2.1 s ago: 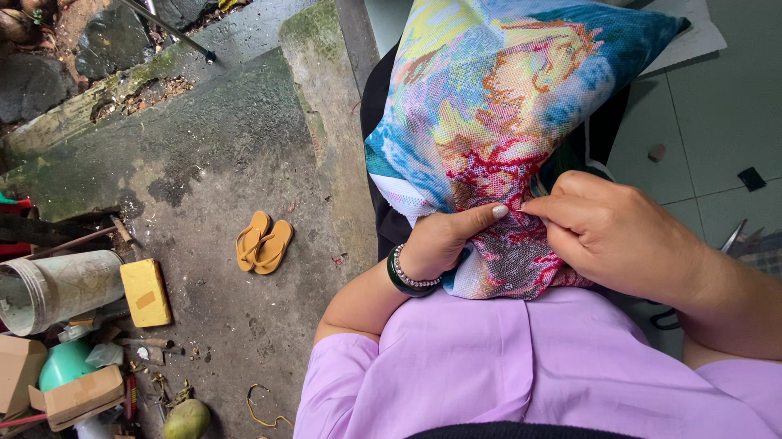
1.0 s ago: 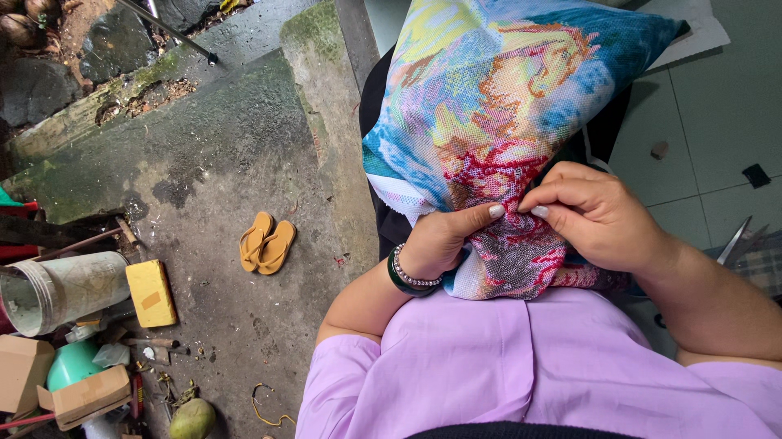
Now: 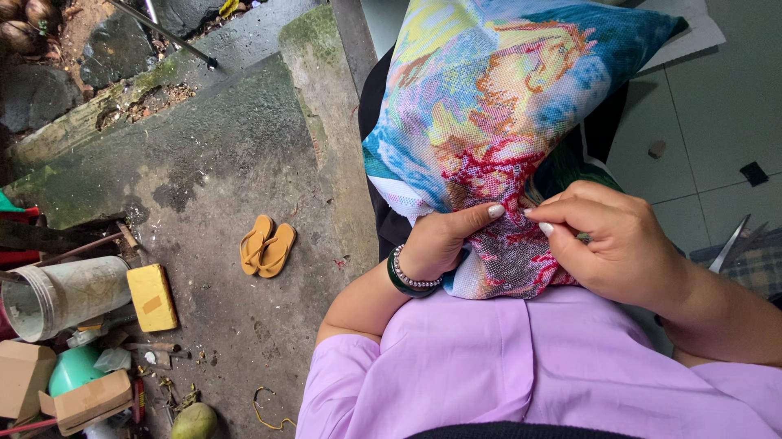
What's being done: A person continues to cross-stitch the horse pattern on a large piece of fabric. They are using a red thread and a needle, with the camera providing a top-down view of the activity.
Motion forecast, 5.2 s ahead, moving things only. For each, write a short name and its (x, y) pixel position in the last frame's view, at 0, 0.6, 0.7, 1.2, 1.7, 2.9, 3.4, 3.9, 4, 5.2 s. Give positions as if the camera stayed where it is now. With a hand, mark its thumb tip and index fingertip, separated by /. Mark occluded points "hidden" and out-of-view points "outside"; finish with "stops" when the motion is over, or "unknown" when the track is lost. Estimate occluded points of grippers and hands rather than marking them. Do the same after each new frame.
needle with red thread: (522, 212) (515, 210) (514, 210) (515, 212) (517, 212) (516, 213) (517, 214) (517, 213) (517, 212) (744, 274)
right hand: (553, 221)/(528, 213) (546, 217)/(521, 210) (545, 214)/(521, 208) (544, 212)/(520, 207) (529, 206)/(520, 207) (542, 210)/(521, 208) (538, 209)/(521, 208) (532, 205)/(519, 205) (529, 206)/(520, 206) (690, 254)/(641, 272)

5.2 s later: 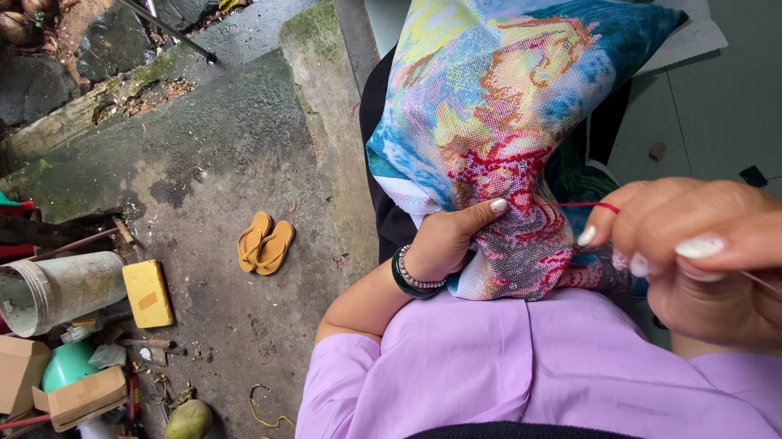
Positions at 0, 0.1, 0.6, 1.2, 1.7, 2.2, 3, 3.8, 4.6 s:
needle with red thread: (751, 277) (766, 294) (533, 208) (524, 204) (525, 202) (520, 208) (519, 209) (734, 265) (516, 203)
right hand: (698, 256)/(646, 274) (727, 276)/(660, 285) (564, 224)/(544, 214) (552, 218)/(529, 206) (552, 219)/(529, 204) (546, 208)/(523, 202) (533, 208)/(526, 202) (756, 264)/(697, 283) (546, 218)/(520, 204)

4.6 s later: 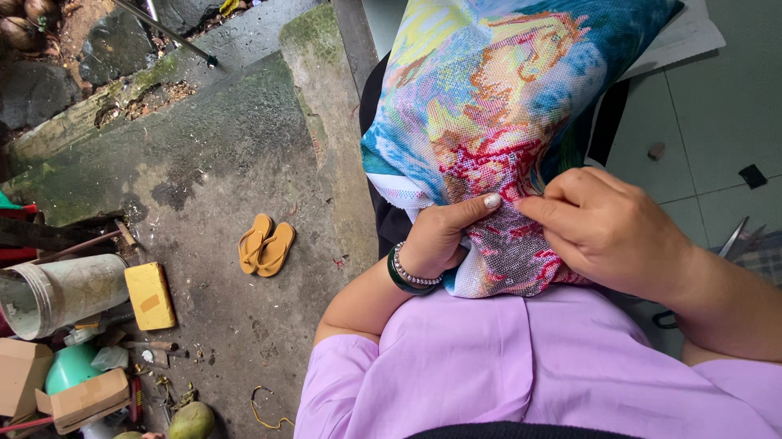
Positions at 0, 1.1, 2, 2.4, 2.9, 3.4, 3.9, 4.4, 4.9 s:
needle with red thread: (513, 201) (517, 201) (511, 204) (508, 203) (509, 274) (576, 330) (531, 202) (523, 201) (522, 206)
left hand: (497, 201)/(507, 189) (499, 205)/(507, 196) (501, 211)/(509, 198) (504, 212)/(505, 198) (507, 199)/(511, 188) (494, 191)/(499, 172) (493, 196)/(501, 185) stops
right hand: (543, 215)/(518, 202) (554, 196)/(520, 195) (525, 204)/(518, 196) (524, 209)/(512, 198) (512, 327)/(508, 324) (615, 411)/(597, 399) (555, 216)/(538, 204) (543, 218)/(526, 203) (535, 223)/(530, 219)

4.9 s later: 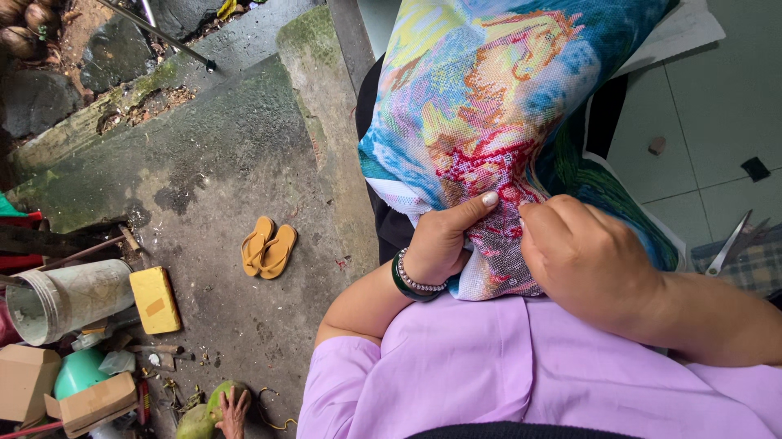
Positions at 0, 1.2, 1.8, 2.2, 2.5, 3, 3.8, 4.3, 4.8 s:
needle with red thread: (519, 207) (511, 217) (509, 212) (511, 212) (510, 213) (507, 215) (491, 196) (693, 38) (511, 202)
right hand: (532, 223)/(527, 220) (520, 222)/(519, 220) (518, 211)/(517, 208) (524, 210)/(517, 206) (520, 212)/(519, 210) (507, 221)/(515, 216) (512, 180)/(507, 185) (710, 33)/(699, 49) (538, 210)/(518, 199)

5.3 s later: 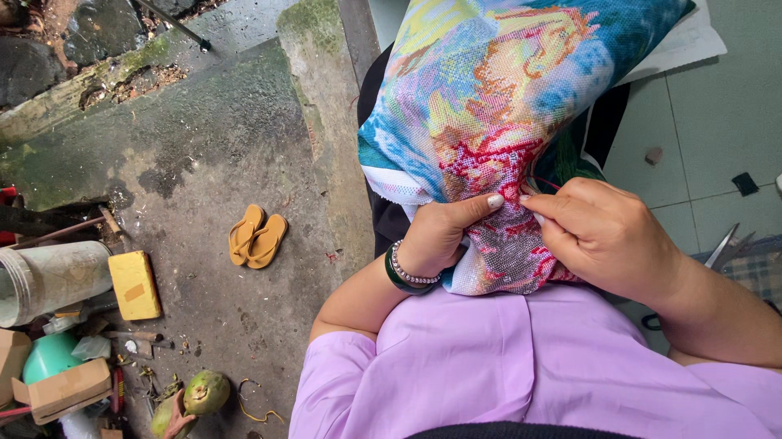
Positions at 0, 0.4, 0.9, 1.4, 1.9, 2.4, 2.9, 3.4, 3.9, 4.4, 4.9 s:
needle with red thread: (519, 199) (519, 200) (517, 204) (520, 204) (510, 208) (569, 314) (563, 235) (528, 200) (525, 201) (523, 203) (521, 208)
left hand: (499, 200)/(507, 184) (500, 201)/(505, 189) (499, 203)/(505, 192) (501, 206)/(504, 195) (497, 217)/(504, 206) (502, 198)/(510, 187) (503, 199)/(510, 186) (503, 203)/(511, 191) (502, 202)/(508, 190) (503, 204)/(508, 191) (504, 210)/(512, 196)
right hand: (546, 214)/(524, 199) (545, 217)/(524, 201) (546, 211)/(520, 201) (539, 199)/(521, 201) (522, 220)/(507, 216) (614, 385)/(576, 379) (599, 267)/(573, 251) (557, 212)/(534, 201) (559, 223)/(532, 203) (556, 224)/(530, 207) (556, 210)/(524, 207)

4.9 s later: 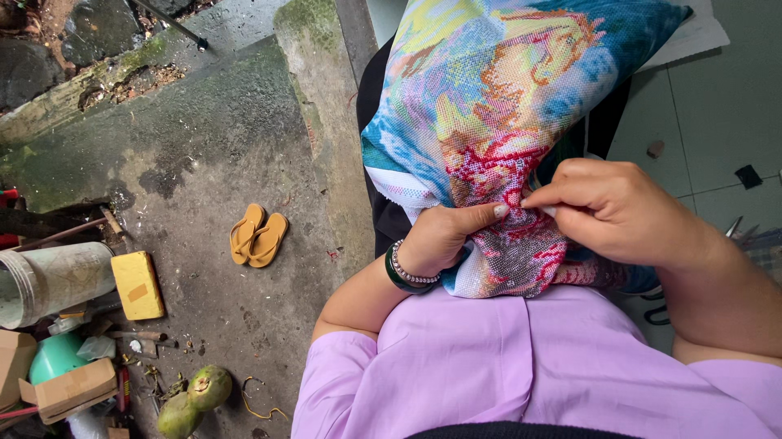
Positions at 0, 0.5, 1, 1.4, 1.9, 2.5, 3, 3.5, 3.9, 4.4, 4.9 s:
needle with red thread: (520, 205) (521, 205) (512, 214) (489, 245) (532, 312) (531, 199) (526, 202) (523, 207) (523, 208) (523, 204) (514, 222)
right hand: (556, 207)/(523, 204) (552, 201)/(523, 204) (537, 225)/(514, 205) (502, 296)/(506, 294) (566, 377)/(541, 388) (558, 214)/(536, 202) (558, 220)/(531, 203) (555, 209)/(525, 203) (555, 204)/(523, 204) (537, 210)/(527, 201) (541, 280)/(531, 267)

